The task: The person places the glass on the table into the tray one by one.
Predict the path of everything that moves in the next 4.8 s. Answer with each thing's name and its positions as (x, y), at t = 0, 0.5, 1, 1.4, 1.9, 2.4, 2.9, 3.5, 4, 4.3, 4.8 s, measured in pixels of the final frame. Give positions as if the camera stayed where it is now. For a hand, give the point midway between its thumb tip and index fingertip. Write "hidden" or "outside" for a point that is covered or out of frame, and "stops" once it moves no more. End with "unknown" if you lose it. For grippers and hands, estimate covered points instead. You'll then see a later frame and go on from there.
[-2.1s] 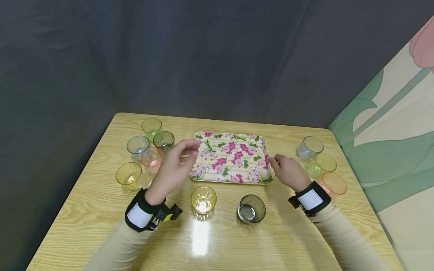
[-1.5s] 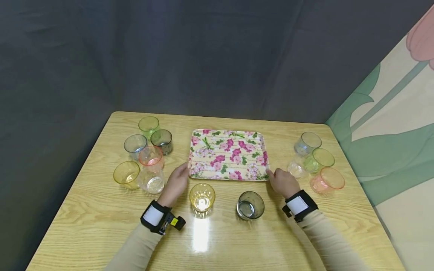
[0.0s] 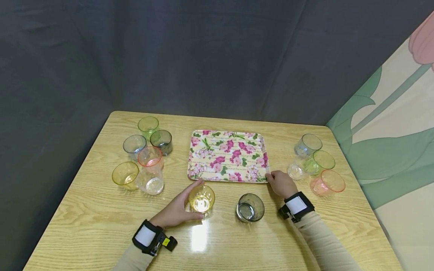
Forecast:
yellow glass: (201, 201) (201, 197) (202, 155) (204, 138) (203, 136) (200, 132) stops
left hand: (207, 197) (209, 196) (209, 153) (211, 136) (210, 134) (207, 130) (206, 130) (194, 141) (227, 171) (242, 192) (250, 202)

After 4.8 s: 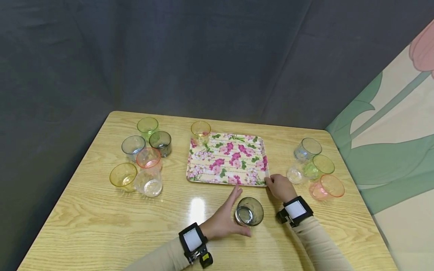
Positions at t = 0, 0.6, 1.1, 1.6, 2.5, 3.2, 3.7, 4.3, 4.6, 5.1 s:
dark gray glass: (249, 213) (249, 213) (247, 212) (241, 196) (203, 153) (199, 150) stops
left hand: (249, 206) (256, 212) (256, 212) (249, 195) (210, 152) (205, 149) (205, 147) (202, 145) stops

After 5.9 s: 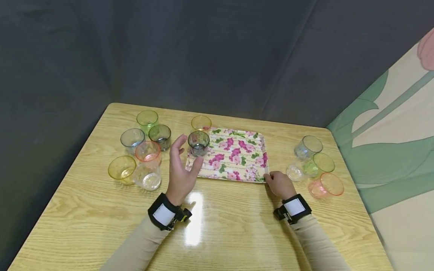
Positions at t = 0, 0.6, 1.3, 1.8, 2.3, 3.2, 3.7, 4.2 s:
yellow glass: (123, 171) (123, 171) (123, 171) (125, 170) (123, 170) (105, 164) (133, 157) (177, 158)
left hand: (197, 145) (132, 146) (107, 164) (122, 169) (127, 168) (110, 163) (138, 157) (182, 157)

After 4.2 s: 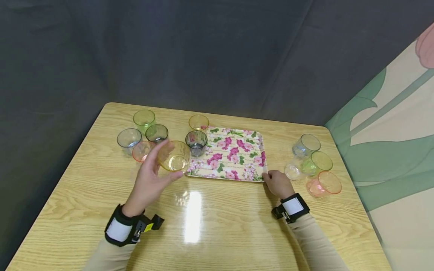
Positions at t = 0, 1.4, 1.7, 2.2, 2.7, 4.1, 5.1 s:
yellow glass: (174, 158) (193, 161) stops
left hand: (180, 157) (199, 160) (199, 160) (200, 158) (189, 151) (189, 161) (189, 162)
right hand: (271, 179) (271, 179) (271, 179) (271, 179) (271, 179) (271, 178) (293, 170)

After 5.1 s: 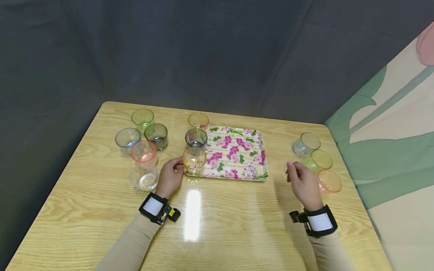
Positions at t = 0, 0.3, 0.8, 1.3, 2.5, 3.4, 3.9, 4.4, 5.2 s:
pink glass: (330, 181) (330, 181) (330, 181) (325, 183) (323, 186) (289, 166) (256, 147) (237, 137) (220, 132)
right hand: (293, 169) (341, 163) (361, 180) (341, 185) (331, 183) (296, 164) (262, 146) (241, 135) (225, 129)

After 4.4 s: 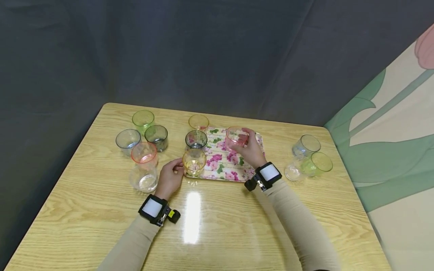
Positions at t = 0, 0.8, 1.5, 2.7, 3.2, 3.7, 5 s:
pink glass: (237, 139) (220, 133) (217, 130) stops
right hand: (241, 137) (225, 130) (223, 128) (224, 127) (232, 124) (236, 124) (302, 153)

